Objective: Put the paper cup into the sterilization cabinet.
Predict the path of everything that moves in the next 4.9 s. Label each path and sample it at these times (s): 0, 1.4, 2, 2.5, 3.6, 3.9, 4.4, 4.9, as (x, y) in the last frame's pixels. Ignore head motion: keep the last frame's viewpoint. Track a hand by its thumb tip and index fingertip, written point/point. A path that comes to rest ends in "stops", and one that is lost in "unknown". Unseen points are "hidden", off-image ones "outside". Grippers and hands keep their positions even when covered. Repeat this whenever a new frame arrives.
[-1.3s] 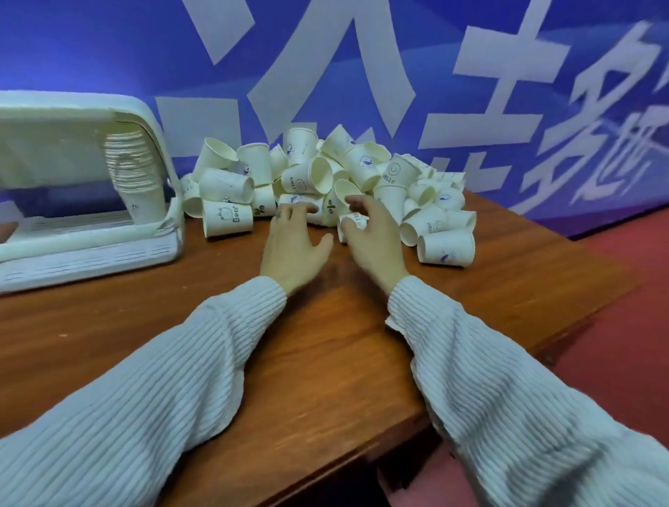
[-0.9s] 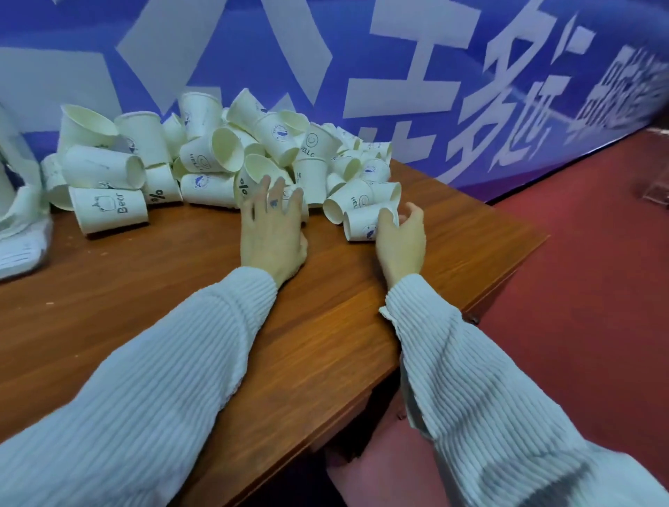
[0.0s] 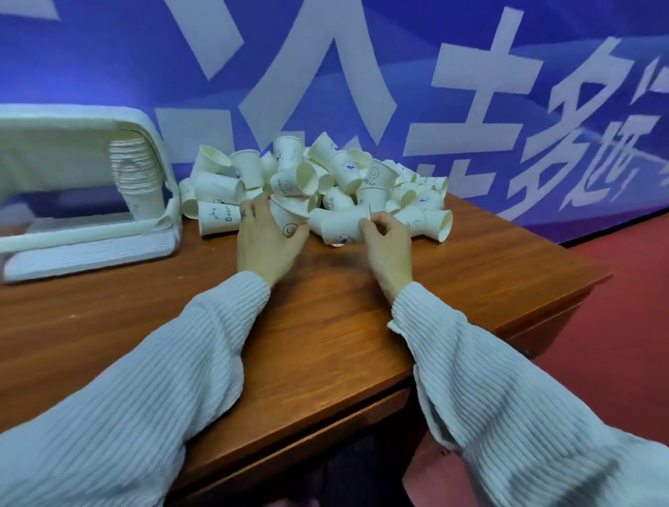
white paper cup with smiley: (289, 214) (106, 161) (128, 198) hidden hidden hidden hidden hidden
white paper cup with blue logo: (345, 225) (137, 213) hidden hidden hidden hidden hidden hidden
white paper cup: (322, 223) (322, 223) (239, 233) (153, 188) (71, 164) (112, 159) hidden hidden
white paper cup with faint writing: (219, 189) (219, 189) (219, 189) (216, 187) (135, 201) hidden hidden hidden
white paper cup marked Beer: (218, 217) (218, 217) (218, 217) (218, 217) (218, 217) (218, 217) (211, 203) (204, 211)
left hand: (309, 222)/(270, 193) (123, 168)/(73, 139) (229, 251)/(218, 189) (164, 188)/(114, 156) (80, 154)/(19, 130) (115, 158)/(76, 127) (161, 187)/(139, 162) (210, 189)/(176, 168)
right hand: (364, 222)/(358, 231) (215, 182)/(206, 181) (229, 218)/(222, 214) (217, 239)/(189, 205) (116, 202)/(116, 192) (192, 185)/(194, 173) (189, 202)/(206, 179) (269, 192)/(270, 184)

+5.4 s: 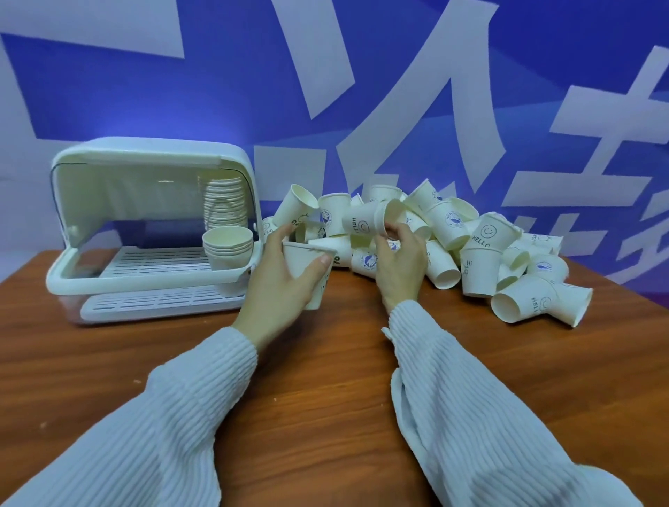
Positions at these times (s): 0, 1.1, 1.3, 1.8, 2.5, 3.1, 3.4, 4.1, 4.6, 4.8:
white paper cup marked Beer: (306, 272) (134, 189) (137, 192) (186, 194) (232, 235) hidden hidden hidden hidden hidden
white HELLO paper cup: (372, 217) (218, 214) (208, 230) (218, 240) hidden hidden hidden hidden hidden hidden
white paper cup: hidden (317, 254) (317, 254) (317, 254) (317, 271) (283, 234) (306, 248) (303, 246) (278, 224) (231, 197)
white paper cup with lettering: hidden (373, 234) (373, 234) (373, 234) (373, 234) (373, 234) (373, 234) (402, 226) (428, 218) (384, 191)
white paper cup with blue logo: (367, 262) (367, 262) (367, 262) (367, 262) (367, 262) (367, 262) (367, 262) (364, 269) (367, 284) (367, 284)
left hand: (327, 254)/(290, 220) (158, 170)/(104, 157) (162, 174)/(111, 161) (206, 194)/(169, 165) (258, 237)/(224, 223) (298, 256)/(262, 193) (320, 270)/(289, 203) (321, 270)/(286, 204) (302, 242)/(257, 181) (251, 200)/(207, 160)
right hand: (378, 236)/(380, 226) (225, 218)/(209, 206) (220, 227)/(194, 217) (255, 223)/(250, 210) (291, 255)/(305, 224) (337, 215)/(342, 210) (379, 284)/(398, 250) (387, 247)/(402, 264) (440, 209)/(444, 237) (396, 195)/(387, 206)

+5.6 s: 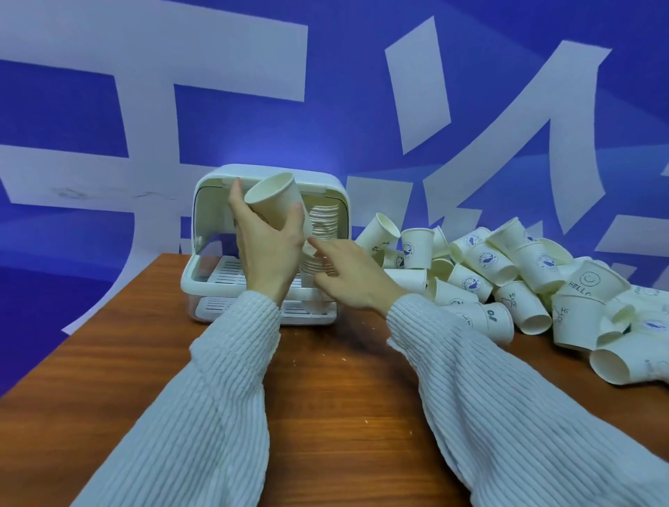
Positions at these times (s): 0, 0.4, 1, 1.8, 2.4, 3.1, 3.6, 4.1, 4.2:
white paper cup: (277, 204) (333, 239) hidden hidden hidden hidden hidden hidden hidden
white paper cup with blue logo: (462, 319) (462, 319) (462, 319) (432, 316) (415, 297) (274, 205) (275, 212) (332, 216) (330, 228)
white paper cup with percent sign: (406, 280) (406, 280) (406, 280) (406, 280) (375, 252) (338, 218) (319, 246) hidden hidden
left hand: (297, 204)/(240, 179) (348, 240)/(319, 211) (391, 268)/(379, 233) (429, 342)/(421, 285) (405, 321)/(397, 268) (292, 216)/(259, 182) (296, 218)/(251, 180) (342, 231)/(316, 191) (341, 238)/(314, 207)
right hand: (318, 274)/(310, 247) (357, 264)/(353, 236) (491, 298)/(510, 288) (436, 308)/(429, 302) (427, 292)/(423, 298) (362, 219)/(351, 215) (334, 255)/(323, 241) (367, 251)/(366, 224) (372, 255)/(371, 228)

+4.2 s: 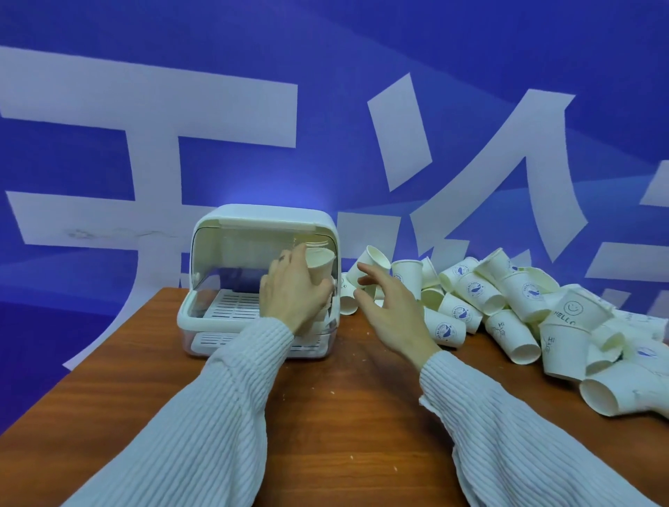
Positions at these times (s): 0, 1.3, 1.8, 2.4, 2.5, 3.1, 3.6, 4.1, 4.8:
white paper cup with blue logo: (318, 264) (313, 280) hidden hidden hidden hidden hidden hidden hidden
white paper cup with logo and writing: (407, 278) hidden (389, 321) (371, 258) (355, 248) (318, 255) (312, 278) hidden hidden
white paper cup with blue logo: (443, 328) (391, 326) (366, 301) (288, 251) (273, 247) (252, 247) (264, 246) (317, 277) hidden
white paper cup: hidden (431, 306) hidden hidden hidden hidden hidden hidden (412, 315)
left hand: (329, 273)/(304, 244) (375, 370)/(395, 309) (380, 321)/(346, 290) (298, 254)/(263, 240) (282, 246)/(245, 228) (261, 235)/(213, 217) (269, 235)/(230, 218) (336, 279)/(320, 267) (386, 355)/(389, 327)
right hand: (358, 289)/(357, 264) (385, 338)/(386, 323) (370, 330)/(380, 304) (374, 268)/(396, 240) (360, 255)/(380, 228) (312, 242)/(308, 222) (300, 287)/(303, 252) (366, 283)/(372, 254) (402, 335)/(406, 318)

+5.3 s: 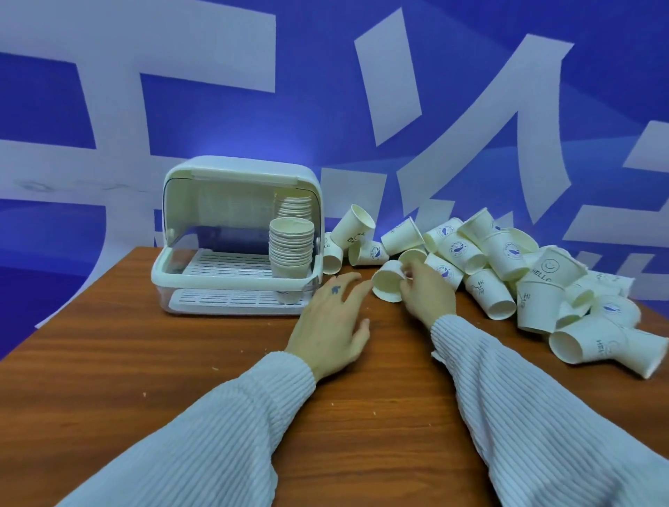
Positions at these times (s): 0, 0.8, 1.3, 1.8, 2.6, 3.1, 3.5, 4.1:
white paper cup: (390, 280) (351, 261) (216, 190) (246, 188) (291, 227) hidden hidden hidden
white paper cup with black writing: (352, 227) (364, 221) (286, 204) (283, 236) hidden hidden hidden hidden
white HELLO paper cup: (553, 269) (553, 269) (553, 269) (553, 269) (553, 269) (553, 269) (555, 269) (450, 299)
left hand: (368, 317)/(369, 277) (362, 290)/(327, 221) (244, 193)/(188, 171) (263, 193)/(222, 162) (298, 233)/(281, 209) (391, 271)/(378, 232) (487, 338)/(482, 291) (457, 328)/(435, 269)
right hand: (405, 281)/(404, 268) (370, 228)/(361, 225) (310, 197)/(300, 188) (288, 231)/(282, 232) (330, 254)/(325, 241) (477, 270)/(482, 254) (568, 272)/(573, 251) (528, 279)/(521, 268)

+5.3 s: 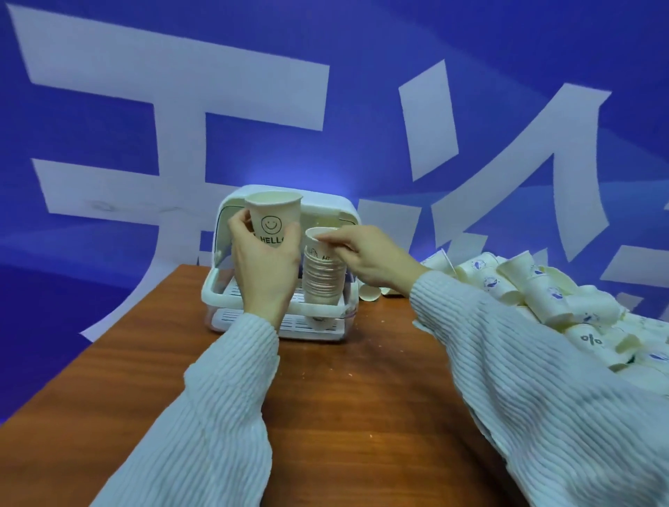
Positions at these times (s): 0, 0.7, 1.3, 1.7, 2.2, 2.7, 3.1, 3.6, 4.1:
white HELLO paper cup: (274, 218) (332, 228) (336, 246) hidden hidden hidden hidden hidden hidden
white HELLO paper cup: (645, 382) (645, 382) (645, 382) (645, 382) (600, 374) (539, 394) (478, 346) (314, 280) (291, 223)
white HELLO paper cup: outside outside outside outside outside outside (584, 331) (373, 224) (331, 242)
left hand: (294, 226)/(260, 213) (340, 235)/(328, 203) (343, 280)/(310, 222) (475, 339)/(469, 282) (583, 408)/(552, 351) (567, 400)/(523, 338) (499, 349)/(467, 307) (337, 287)/(292, 244) (315, 232)/(272, 200)
right hand: (337, 246)/(316, 239) (339, 269)/(336, 261) (375, 308)/(377, 284) (525, 331)/(525, 313) (585, 384)/(615, 342) outside (630, 364)/(616, 349) (404, 241)/(404, 229) (351, 252)/(330, 248)

